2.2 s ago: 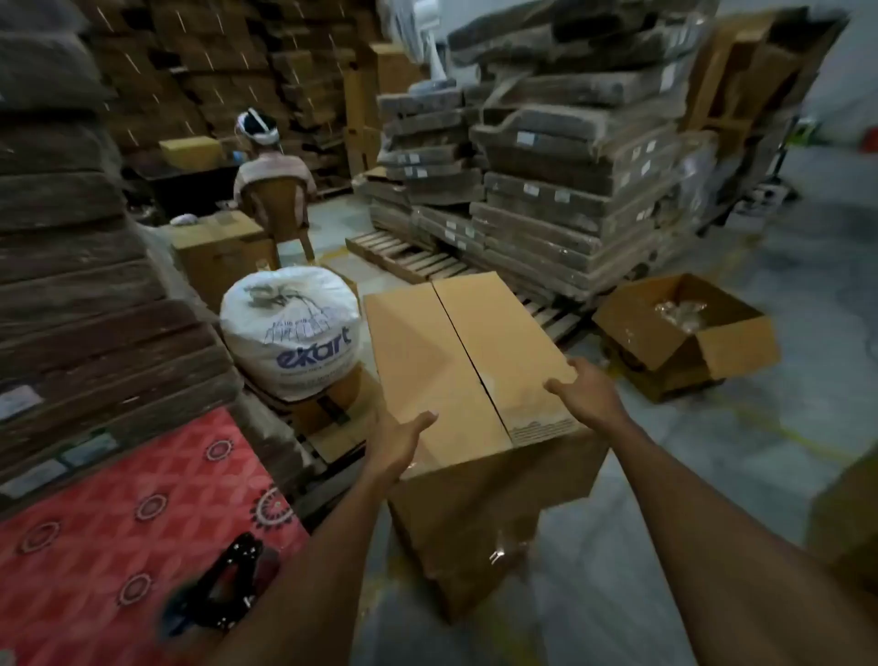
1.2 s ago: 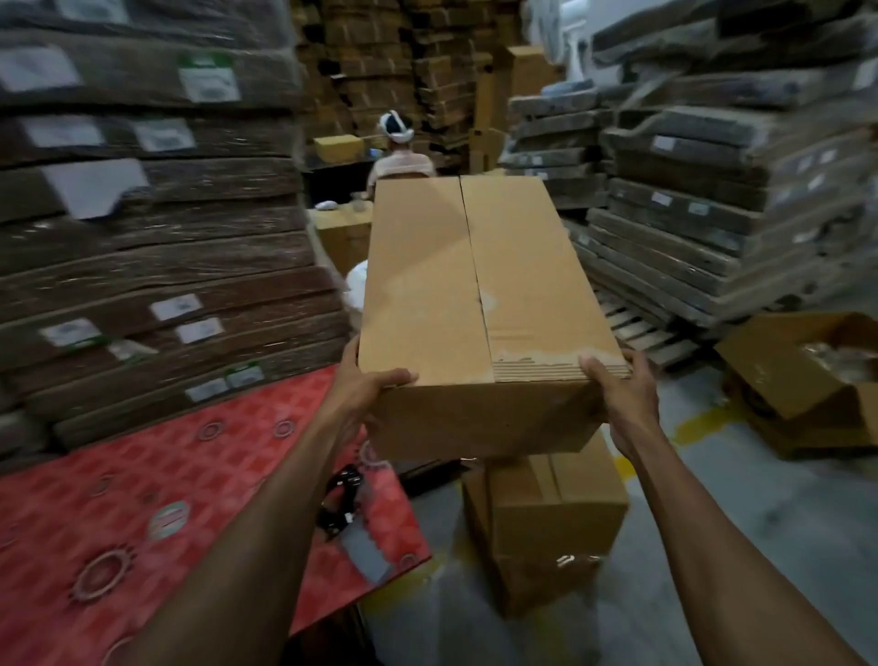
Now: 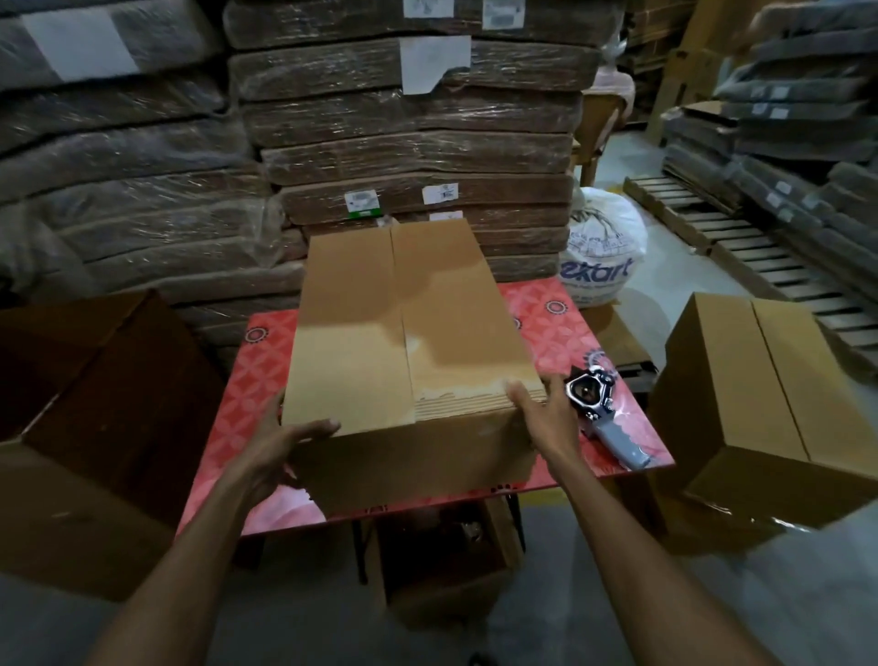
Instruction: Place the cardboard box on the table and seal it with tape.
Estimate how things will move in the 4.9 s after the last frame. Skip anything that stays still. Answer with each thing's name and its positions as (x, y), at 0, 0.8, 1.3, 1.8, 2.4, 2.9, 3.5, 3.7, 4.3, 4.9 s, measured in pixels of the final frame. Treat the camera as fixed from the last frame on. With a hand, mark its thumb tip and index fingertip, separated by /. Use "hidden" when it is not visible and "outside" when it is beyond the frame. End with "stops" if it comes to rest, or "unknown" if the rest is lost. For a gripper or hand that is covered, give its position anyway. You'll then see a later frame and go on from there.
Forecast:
brown cardboard box: (409, 360) (389, 371) (415, 371) (460, 381) (477, 392) stops
handheld tape dispenser: (594, 405) (582, 397) (555, 286) (443, 227) (408, 232) (404, 221) (403, 240) (403, 234) (403, 252) (402, 238)
left hand: (341, 428)/(310, 394) (353, 340)/(317, 315) (345, 345)/(308, 310) (389, 360)/(364, 328) (380, 280)/(386, 281) (371, 225)/(379, 239) (376, 220)/(373, 223) (391, 225)/(388, 235) (392, 241)/(392, 245) (394, 265)/(396, 252)
right hand: (510, 380)/(525, 374) (595, 433)/(611, 433) (553, 326)/(550, 324) (442, 282)/(438, 287) (417, 292)/(415, 296) (404, 270)/(405, 270) (401, 293)/(400, 289) (399, 282)/(399, 284) (400, 294)/(406, 302) (408, 282)/(407, 286)

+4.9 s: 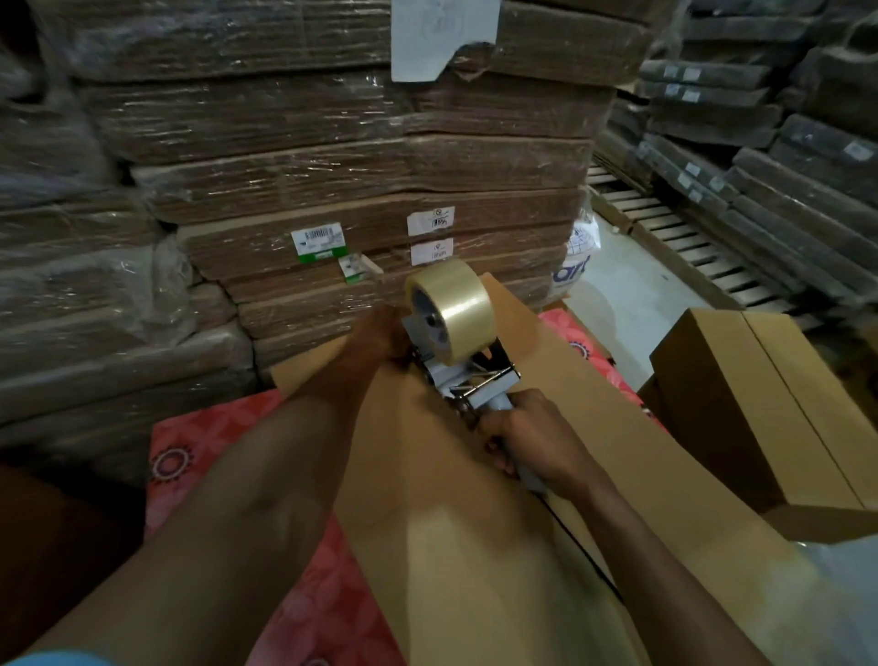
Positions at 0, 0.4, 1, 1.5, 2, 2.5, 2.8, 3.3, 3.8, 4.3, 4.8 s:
brown cardboard box: (514, 488) (518, 495) (478, 468) (477, 461) (478, 485) (485, 488) (483, 489) (460, 454) (462, 451) (474, 475) (467, 465)
handheld tape dispenser: (461, 354) (535, 437) (484, 391) (561, 484) (584, 508) (704, 644) (693, 633) (642, 581) outside outside outside
left hand: (403, 350)/(397, 326) (429, 306)/(403, 293) (417, 338)/(386, 291) (443, 321)/(391, 296) (476, 454)/(464, 380) (518, 416)/(464, 382) (548, 516)/(508, 455) (513, 489)/(480, 422) (535, 454)/(474, 417) (686, 648)/(642, 550) (641, 644)/(644, 574)
right hand: (486, 432)/(490, 442) (570, 549)/(579, 566) (516, 470)/(519, 493) (606, 605)/(624, 638) outside outside outside outside outside outside outside

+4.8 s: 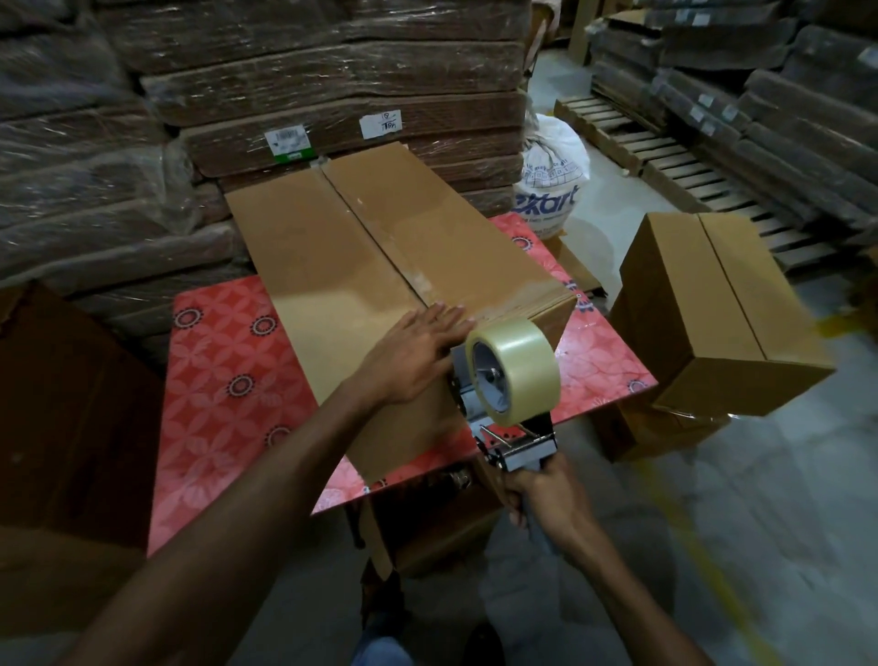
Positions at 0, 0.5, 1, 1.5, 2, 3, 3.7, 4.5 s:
brown cardboard box: (391, 295) (395, 291) (378, 299) (387, 304) (409, 323) (369, 311) (338, 329) (306, 345)
handheld tape dispenser: (510, 401) (590, 389) (597, 338) (595, 341) (594, 344) (594, 344) (594, 344) (579, 342)
left hand: (460, 350)/(472, 315) (473, 353)/(468, 307) (465, 360)/(441, 312) (436, 303)/(415, 271) (334, 204)/(332, 179) (263, 201)/(257, 195) (267, 336)/(228, 313) (450, 283)/(434, 241)
right hand: (502, 480)/(509, 500) (563, 452)/(560, 467) (584, 375)/(599, 383) (555, 271)/(549, 265) (335, 217)/(339, 198) (420, 321)/(419, 298) (401, 327)/(419, 307) (565, 373)/(574, 389)

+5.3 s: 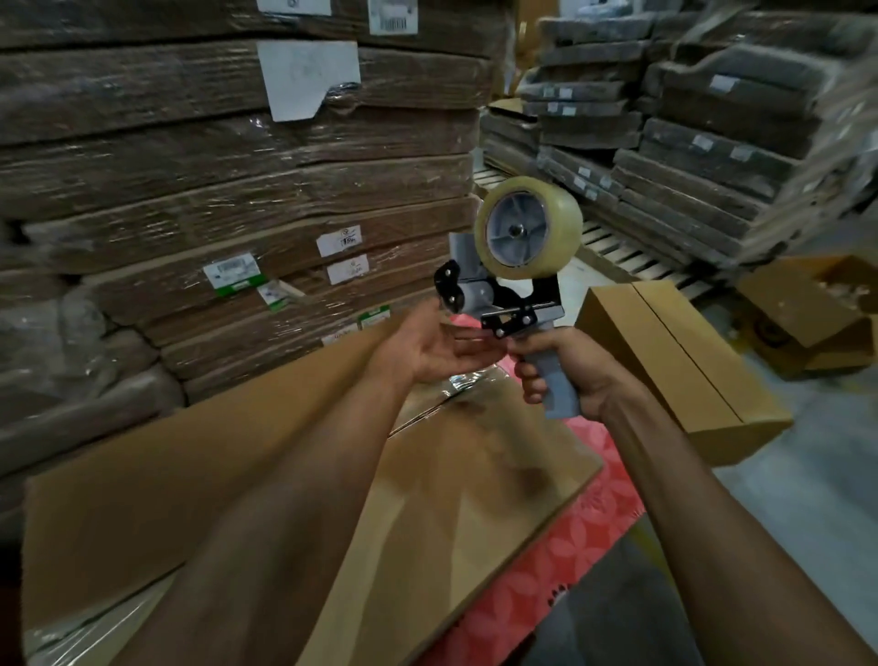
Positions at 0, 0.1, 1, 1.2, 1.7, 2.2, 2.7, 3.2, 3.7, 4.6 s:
handheld tape dispenser: (519, 275) (506, 277) (511, 304) (531, 300) (527, 269) (510, 308) (494, 306) (489, 307) (481, 309) (539, 374)
left hand: (463, 296)/(495, 327) (455, 300)/(475, 315) (434, 324)/(438, 330) (447, 304)/(454, 320) (461, 309)/(466, 305) (414, 288)/(412, 295) (415, 290)/(419, 300) (419, 302)/(420, 308) (423, 318)/(421, 314) (473, 327)/(434, 300)
right hand: (507, 352)/(515, 355) (498, 358)/(509, 358) (510, 371)/(516, 372) (516, 363)/(529, 363) (514, 333)/(525, 335) (509, 380)/(521, 377) (493, 376)/(497, 378) (488, 371)/(496, 377) (490, 375)/(493, 381) (555, 461)/(556, 469)

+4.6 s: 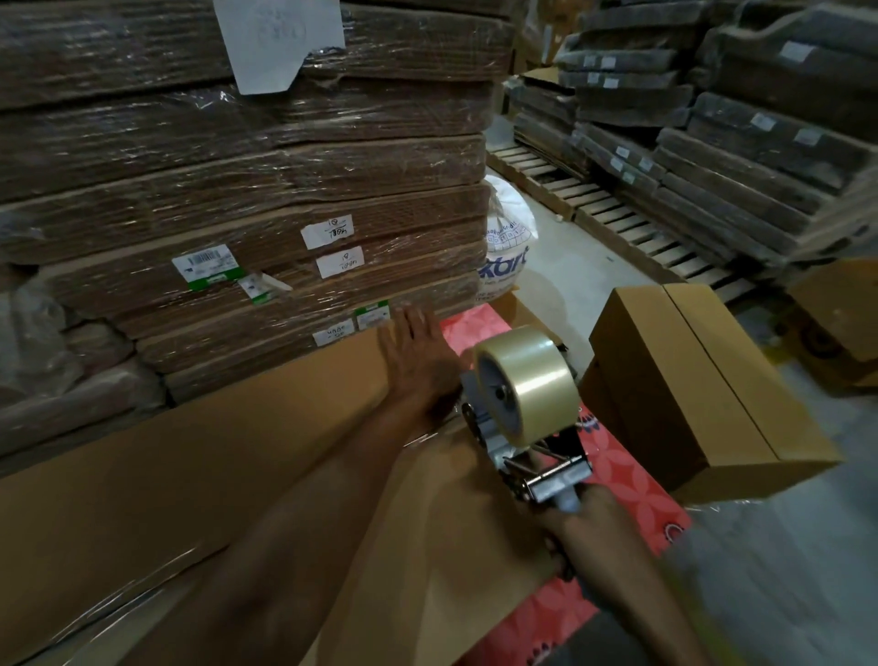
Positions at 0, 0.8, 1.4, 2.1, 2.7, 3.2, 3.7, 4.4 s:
brown cardboard box: (281, 522) (261, 514) (271, 542) (267, 576) (280, 570) (292, 541) (273, 543) (279, 514)
handheld tape dispenser: (527, 419) (574, 434) (612, 483) (624, 525) (646, 535) (597, 458) (605, 483) (605, 483)
left hand: (463, 344)/(421, 309) (446, 311)/(417, 287) (521, 401)/(496, 392) (561, 464)/(539, 446) (581, 469)/(558, 457) (586, 516)/(576, 493) (489, 390)/(466, 359) (432, 309)/(424, 294)
right hand: (537, 527)/(535, 545) (592, 535)/(603, 554) (643, 586)/(670, 619) (667, 642)/outside (640, 631)/(653, 657) (618, 521)/(628, 518) (564, 411)/(564, 410) (493, 457)/(506, 403)

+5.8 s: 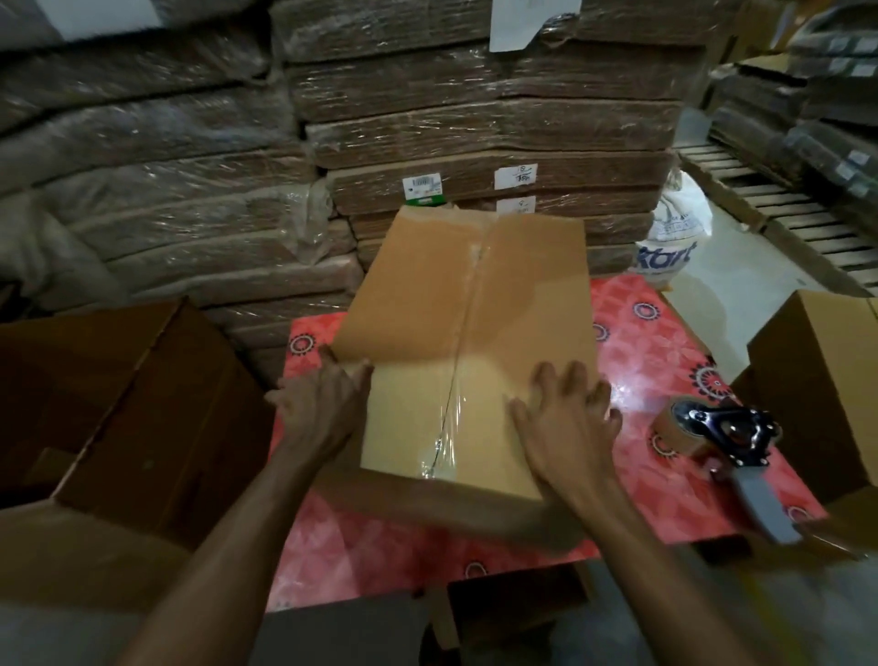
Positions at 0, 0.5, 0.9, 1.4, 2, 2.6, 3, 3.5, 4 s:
brown cardboard box: (466, 371) (484, 432) (489, 423) (485, 391) (475, 370) (504, 348) (533, 335) (509, 325) (509, 325)
handheld tape dispenser: (724, 442) (724, 442) (724, 442) (724, 442) (724, 442) (741, 438) (766, 378) (806, 236) (753, 258)
left hand: (365, 368)/(333, 361) (464, 468)/(435, 490) (524, 430)/(489, 377) (529, 400)/(490, 360) (613, 379)/(603, 338) (663, 361)/(645, 315) (671, 353)/(663, 320) (692, 232)/(711, 280) (658, 295)/(675, 296)
right hand: (515, 398)/(542, 378) (581, 410)/(570, 388) (531, 628)/(503, 545) (532, 621)/(530, 494) (659, 477)/(659, 405) (729, 497)/(762, 497) (778, 422)/(767, 436) (775, 320)/(804, 336) (734, 331)/(760, 340)

